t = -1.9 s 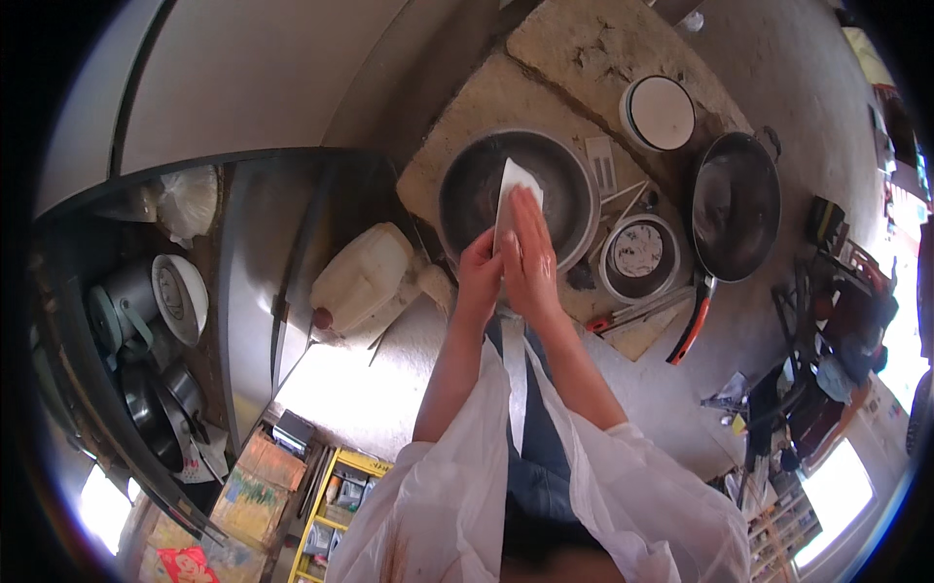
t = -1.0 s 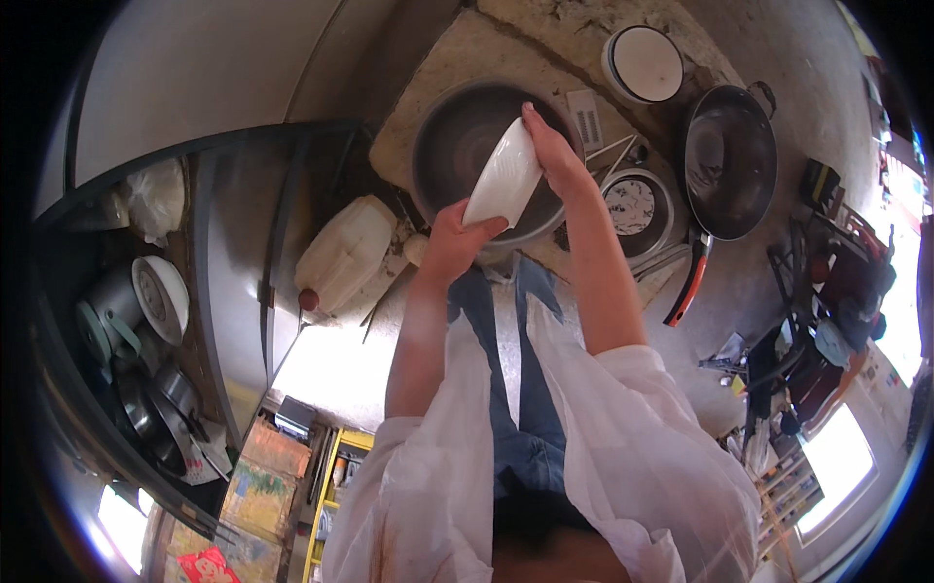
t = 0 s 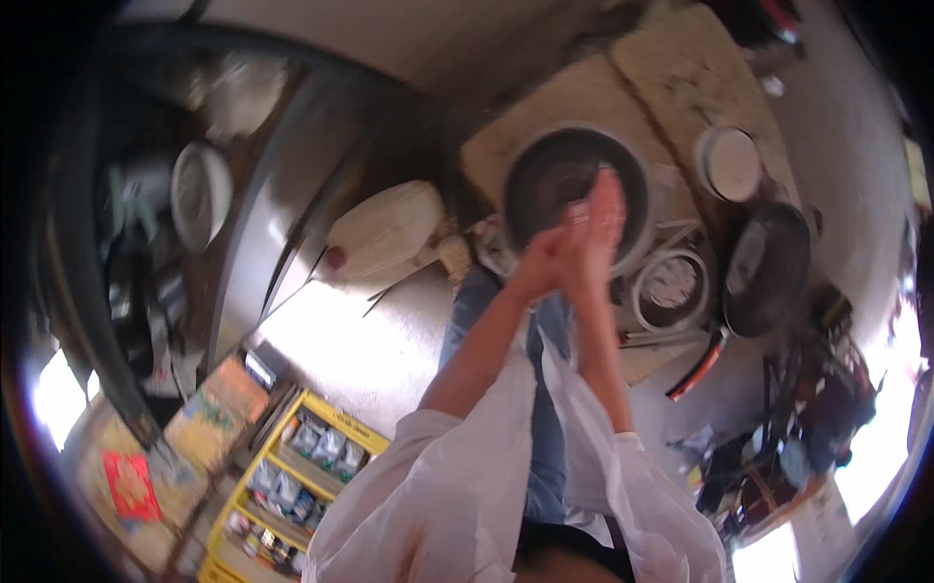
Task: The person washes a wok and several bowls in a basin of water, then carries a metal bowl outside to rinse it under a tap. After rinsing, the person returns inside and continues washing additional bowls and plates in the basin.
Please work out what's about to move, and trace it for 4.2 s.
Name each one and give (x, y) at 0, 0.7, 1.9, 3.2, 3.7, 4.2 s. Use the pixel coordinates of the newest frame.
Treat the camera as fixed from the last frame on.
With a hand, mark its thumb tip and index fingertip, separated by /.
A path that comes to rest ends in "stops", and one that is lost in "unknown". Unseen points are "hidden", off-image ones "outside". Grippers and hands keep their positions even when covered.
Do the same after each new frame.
wide white bowl with blue pattern inside: (592, 220) (610, 244) (551, 205) (564, 216) (587, 204) (578, 215)
left hand: (585, 255)/(589, 244) (601, 272)/(604, 250) (555, 217)/(551, 205) (563, 237)/(560, 223) (570, 243)/(576, 228) (573, 246)/(571, 227)
right hand: (580, 206)/(609, 177) (658, 183)/(641, 194) (606, 193)/(590, 179) (604, 173)/(586, 170) (549, 239)/(576, 200) (621, 179)/(602, 178)

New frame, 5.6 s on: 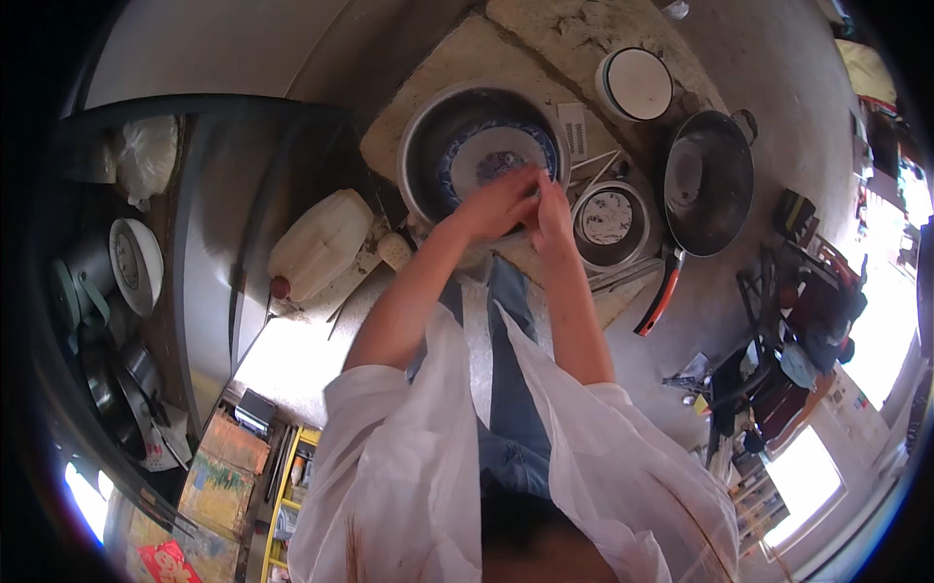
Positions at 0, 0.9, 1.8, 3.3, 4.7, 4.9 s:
wide white bowl with blue pattern inside: (498, 163) (501, 162) (497, 21) (494, 50) stops
light blue bowl with dark rim: (638, 83) (638, 83) (636, 83) (507, 139) (473, 155) (471, 156)
left hand: (534, 204)/(538, 175) (471, 195)/(476, 173) (513, 51)/(510, 43) (489, 165)/(473, 154) (459, 185)/(426, 149) (459, 191)/(425, 157)
right hand: (545, 171)/(534, 168) (595, 211)/(584, 201) (623, 108)/(624, 124) (564, 157)/(569, 147) (480, 172)/(501, 161) (464, 178)/(498, 159)

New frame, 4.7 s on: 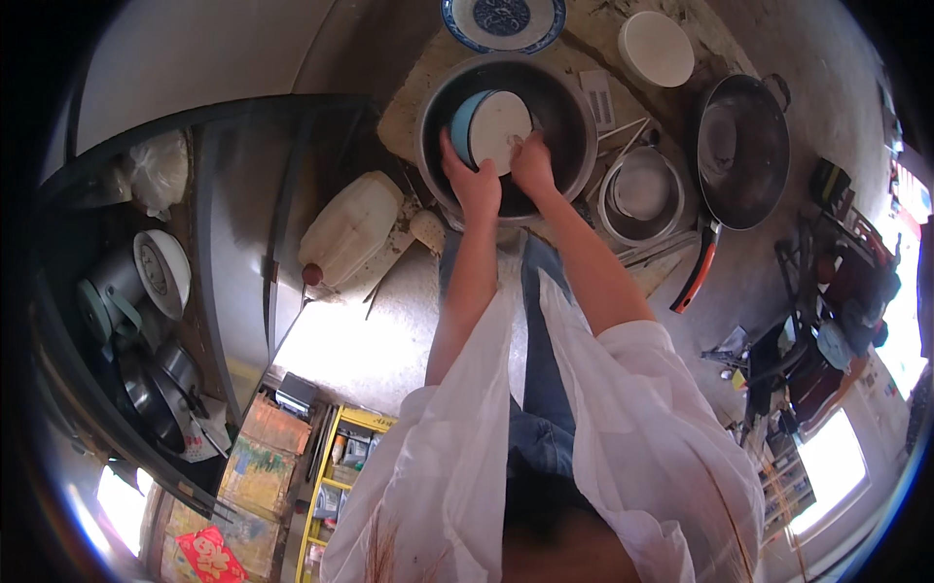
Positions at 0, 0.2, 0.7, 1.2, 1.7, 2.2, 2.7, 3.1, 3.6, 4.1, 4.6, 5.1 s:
light blue bowl with dark rim: (492, 131) (489, 133) (486, 137) (482, 142) (487, 145) (491, 146) (505, 152) (509, 146) (510, 148) (507, 148) (517, 154) (516, 161)
left hand: (481, 163)/(443, 129) (481, 169)/(443, 137) (482, 168)/(440, 144) (474, 174)/(437, 147) (481, 175)/(443, 144) (481, 178)/(442, 147) (494, 196)/(482, 167) (523, 186)/(521, 149) (514, 197)/(516, 161) (517, 197)/(521, 166) (534, 185)/(529, 172) (524, 162)/(521, 153)
right hand: (502, 147)/(524, 135) (486, 154)/(520, 133) (489, 157)/(530, 133) (486, 166)/(522, 141) (496, 160)/(520, 140) (496, 163)/(525, 142) (543, 143)/(546, 133) (543, 136)/(548, 127) (544, 130)/(547, 123) (536, 121)/(536, 117) (519, 100)/(526, 109) (516, 109)/(501, 120)

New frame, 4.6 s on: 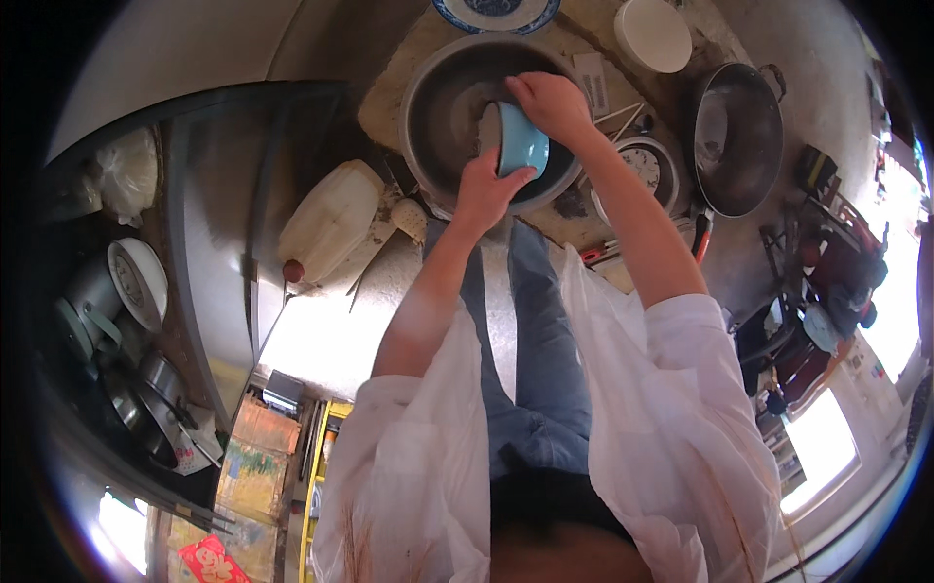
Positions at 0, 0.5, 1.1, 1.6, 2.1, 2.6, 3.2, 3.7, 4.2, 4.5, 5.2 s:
light blue bowl with dark rim: (515, 140) (511, 148) (511, 143) (477, 140) (472, 136) (479, 132) (511, 163) (514, 5) outside outside (503, 2)
white bowl with small outer motif: (652, 35) (652, 35) (652, 35) (652, 35) (652, 35) (652, 35) (652, 35) (646, 38) (654, 64) (808, 232) (501, 114)
left hand: (530, 171)/(523, 158) (519, 148)/(515, 138) (502, 181)/(504, 155) (470, 148)/(465, 130) (433, 145)/(444, 130) (468, 157)/(487, 140) (443, 162)/(465, 155) (483, 21)/(486, 11) (497, 17)/(498, 7) (510, 21)/(510, 4) (470, 142)/(450, 121)
right hand: (513, 83)/(519, 92) (512, 92)/(494, 104) (518, 73)/(496, 103) (517, 90)/(491, 91) (546, 97)/(523, 105) (522, 138)/(506, 126) (581, 94)/(547, 96) (636, 57)/(626, 52) (648, 99)/(630, 89) (777, 208)/(776, 179) (548, 122)/(547, 91)

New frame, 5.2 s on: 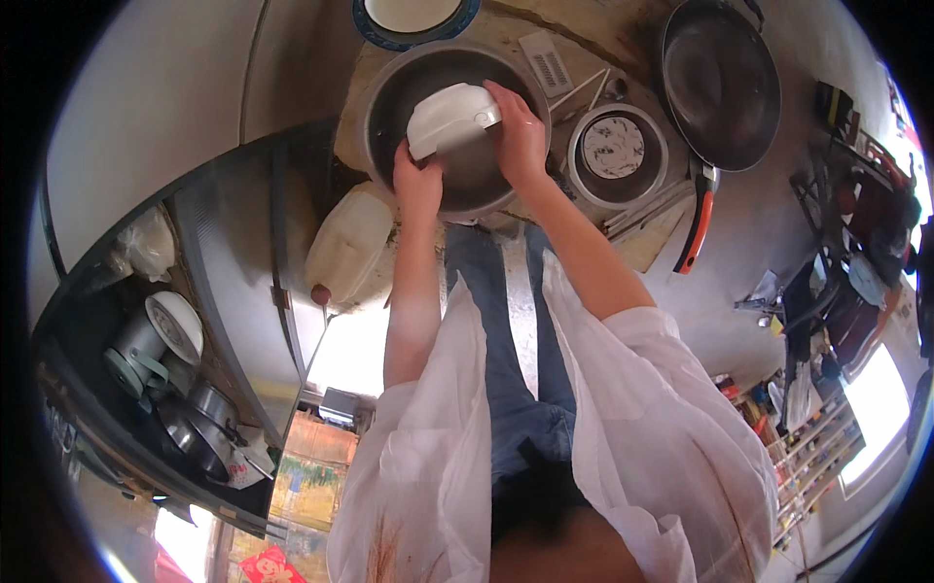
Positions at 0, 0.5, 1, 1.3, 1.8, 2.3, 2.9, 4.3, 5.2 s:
white bowl with small outer motif: (452, 120) (445, 117) (434, 132) (436, 133) (434, 137) (446, 142) (454, 130) (467, 147) (440, 153)
left hand: (439, 151)/(419, 136) (449, 151)/(423, 133) (443, 169)/(400, 147) (448, 168)/(399, 154) (449, 174)/(395, 162) (452, 176)/(406, 157) (488, 179)/(476, 148) (480, 145)/(479, 141) (444, 162)/(438, 140)
right hand: (506, 114)/(494, 85) (461, 140)/(482, 124) (457, 146)/(477, 126) (457, 154)/(475, 146) (460, 163)/(478, 146) (471, 155)/(486, 138) (501, 111)/(501, 101) (470, 81)/(456, 92) (487, 89)/(464, 95)

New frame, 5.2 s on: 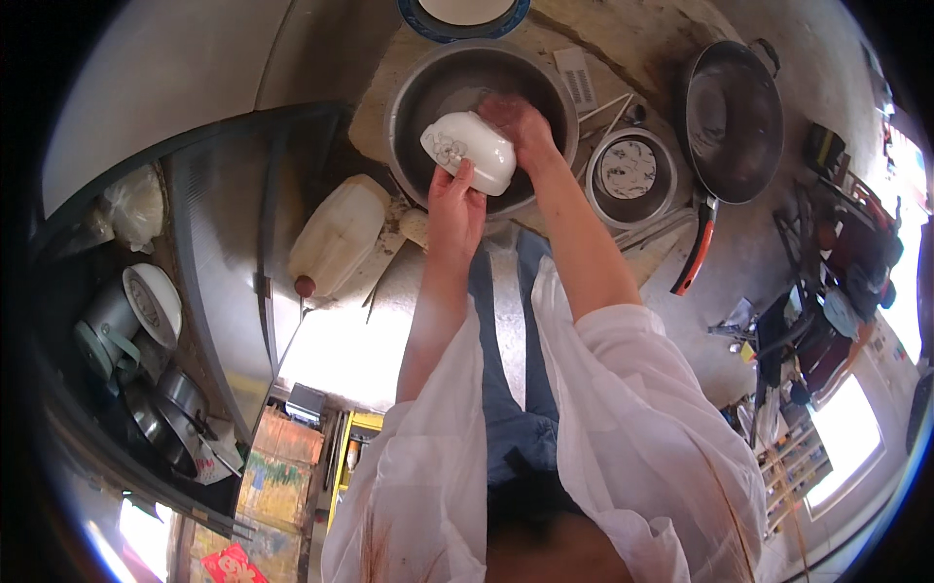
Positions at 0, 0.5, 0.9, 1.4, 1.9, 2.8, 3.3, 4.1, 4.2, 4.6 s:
white bowl with small outer motif: (468, 152) (462, 143) (465, 139) (471, 139) (490, 131) (489, 127) (504, 148) outside outside outside
white bowl with dark floral pattern inside: (628, 169) (628, 169) (628, 169) (628, 169) (628, 169) (628, 169) (622, 167) (695, 177) (605, 131) (493, 105)
left hand: (467, 161)/(462, 139) (432, 153)/(437, 133) (450, 152)/(450, 129) (475, 171)/(479, 151) (498, 183)/(493, 161) (526, 179)/(520, 139) (444, 174)/(466, 142) (462, 23)/(465, 5) (461, 24)/(467, 1) (451, 132)/(435, 103)
right hand: (511, 95)/(487, 98) (535, 103)/(509, 107) (522, 94)/(499, 97) (491, 116)/(511, 105) (499, 122)/(520, 107) (511, 123)/(524, 111) (628, 178)/(652, 176) (679, 197)/(668, 172) (605, 163)/(606, 143) (513, 127)/(526, 96)

